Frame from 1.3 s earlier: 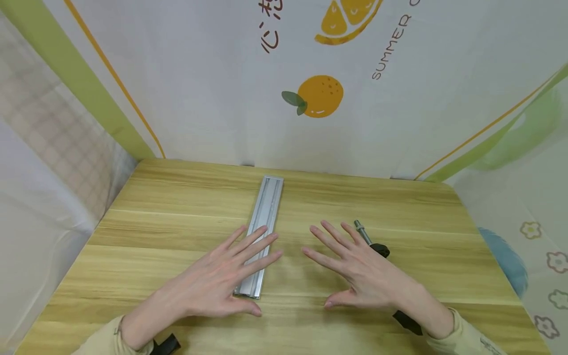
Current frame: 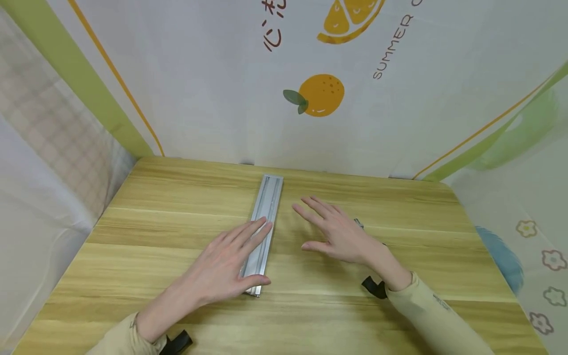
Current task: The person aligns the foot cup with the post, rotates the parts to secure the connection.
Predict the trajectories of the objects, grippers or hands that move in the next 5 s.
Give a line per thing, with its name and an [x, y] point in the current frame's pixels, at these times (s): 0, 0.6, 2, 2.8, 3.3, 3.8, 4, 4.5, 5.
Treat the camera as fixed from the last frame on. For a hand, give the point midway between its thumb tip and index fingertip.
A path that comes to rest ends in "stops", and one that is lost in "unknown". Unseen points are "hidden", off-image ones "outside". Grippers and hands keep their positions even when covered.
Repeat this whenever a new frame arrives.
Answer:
left hand: [266, 253] [259, 240] [244, 234] [245, 238] [245, 241] stops
right hand: [294, 227] [288, 204] [267, 179] [266, 188] [265, 189] [265, 189] [266, 189] [267, 184] [267, 180]

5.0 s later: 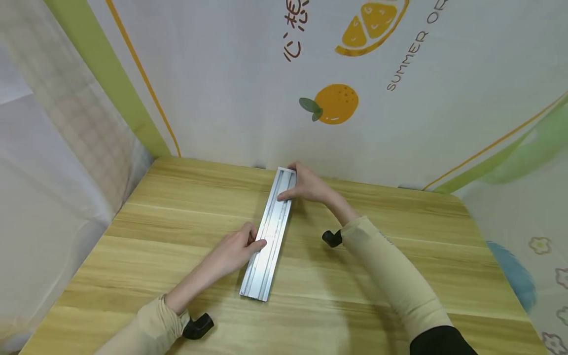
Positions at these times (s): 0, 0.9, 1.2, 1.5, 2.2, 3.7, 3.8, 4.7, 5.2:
silver aluminum extrusion post: [272, 231] [271, 229] [276, 226] [283, 216] [303, 194] [314, 190] stops
left hand: [256, 244] [258, 243] [261, 242] [267, 232] [284, 216] [296, 210] [296, 210] [295, 210] [299, 199]
right hand: [278, 183] [278, 169] [283, 159] [290, 147] [308, 134] [317, 150] [317, 150] [319, 149] [337, 153]

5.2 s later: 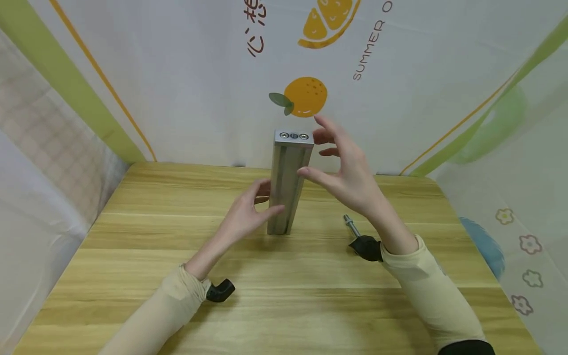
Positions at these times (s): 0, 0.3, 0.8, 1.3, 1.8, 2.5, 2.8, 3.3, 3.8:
left hand: [275, 195] [279, 185] [283, 178] stops
right hand: [303, 145] [311, 161] [325, 180] [341, 203] [353, 221] [353, 237] [351, 239] [351, 239] [355, 231]

